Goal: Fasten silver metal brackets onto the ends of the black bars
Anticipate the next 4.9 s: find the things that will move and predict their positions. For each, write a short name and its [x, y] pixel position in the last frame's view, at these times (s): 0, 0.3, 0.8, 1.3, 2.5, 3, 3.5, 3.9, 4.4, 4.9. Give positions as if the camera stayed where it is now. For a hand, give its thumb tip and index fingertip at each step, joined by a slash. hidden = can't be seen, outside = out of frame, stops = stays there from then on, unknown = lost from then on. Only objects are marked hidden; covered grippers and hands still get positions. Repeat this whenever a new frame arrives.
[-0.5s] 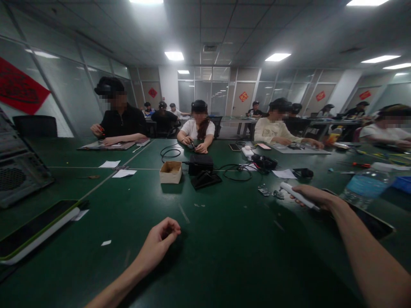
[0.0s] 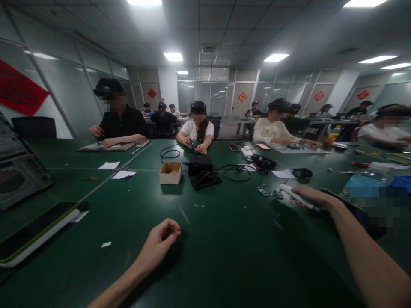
black bar with white frame: [300, 198] [274, 207] [212, 229] [203, 267] [194, 273] stops
pile of silver brackets and nuts: [270, 192] [270, 192] [270, 192] [270, 192] [270, 192] [270, 192] [262, 191] hidden hidden hidden
left hand: [178, 234]/[179, 233] [177, 233]/[179, 232] [184, 236]/[185, 232] [185, 240]/[189, 240] stops

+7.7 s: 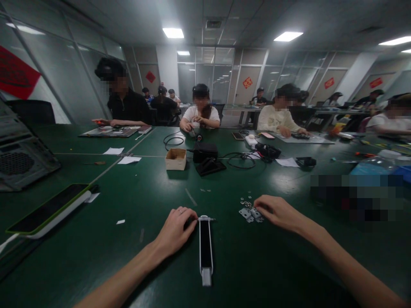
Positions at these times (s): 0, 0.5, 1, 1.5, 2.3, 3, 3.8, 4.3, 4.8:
right hand: [258, 208]/[254, 209] [256, 208]/[251, 208] [254, 206]/[249, 206] [247, 209]/[243, 210] [218, 217]/[212, 218] [217, 221]/[211, 220] stops

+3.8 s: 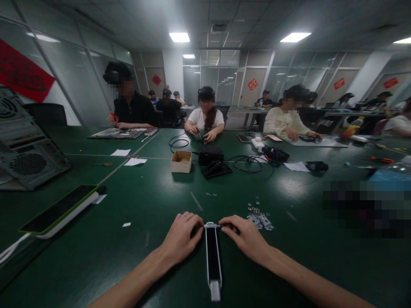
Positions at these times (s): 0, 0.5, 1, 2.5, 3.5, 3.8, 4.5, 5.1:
left hand: [202, 226]/[204, 228] [202, 226]/[204, 228] [202, 226]/[204, 228] [203, 229]/[204, 232] [202, 229]/[204, 231] [203, 229]/[205, 231] [203, 230]/[206, 230] [215, 237]/[215, 237]
right hand: [224, 227]/[218, 224] [223, 229]/[220, 225] [223, 229]/[219, 225] [220, 232]/[216, 227] [252, 211]/[252, 216] [252, 213]/[251, 216] [239, 216]/[233, 216] [218, 233]/[219, 235]

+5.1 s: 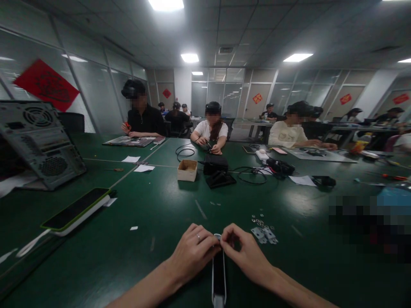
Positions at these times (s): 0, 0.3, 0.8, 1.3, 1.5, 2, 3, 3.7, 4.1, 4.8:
left hand: [219, 245]/[218, 245] [217, 242]/[220, 243] [203, 233]/[206, 232] [204, 238]/[208, 236] [205, 239]/[208, 236] [209, 239]/[213, 237] stops
right hand: [221, 242]/[222, 244] [221, 242]/[221, 244] [234, 241]/[230, 238] [232, 241]/[229, 242] [232, 241]/[228, 242] [231, 242]/[228, 242] [282, 238]/[282, 238] [232, 238]/[231, 240] [231, 242]/[231, 243] [226, 242]/[224, 240]

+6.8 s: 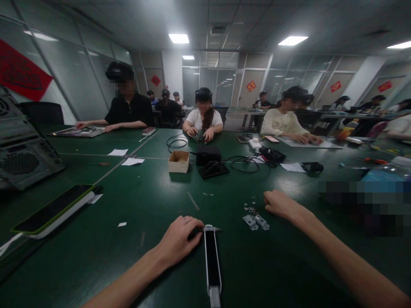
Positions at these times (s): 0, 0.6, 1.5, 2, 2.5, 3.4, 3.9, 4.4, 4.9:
right hand: [270, 206]/[268, 206] [238, 212]/[235, 211] [222, 233]/[219, 230] [221, 230]/[215, 231] [221, 233]/[216, 225] [219, 233]/[217, 222] [216, 234]/[214, 224] [218, 232]/[215, 222] [219, 232]/[214, 223]

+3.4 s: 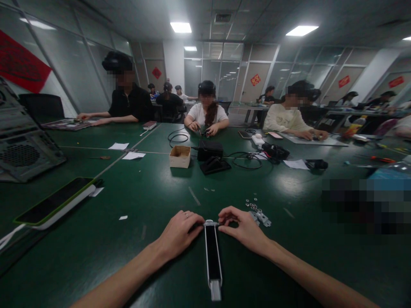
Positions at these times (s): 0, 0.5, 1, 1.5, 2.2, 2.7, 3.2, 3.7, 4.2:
right hand: [219, 229]/[218, 218] [217, 229]/[215, 220] [219, 227]/[216, 218] [220, 227]/[215, 219] [268, 206]/[266, 208] [265, 209]/[262, 212] [267, 211]/[270, 213] [229, 226]/[224, 223] [221, 229]/[217, 223]

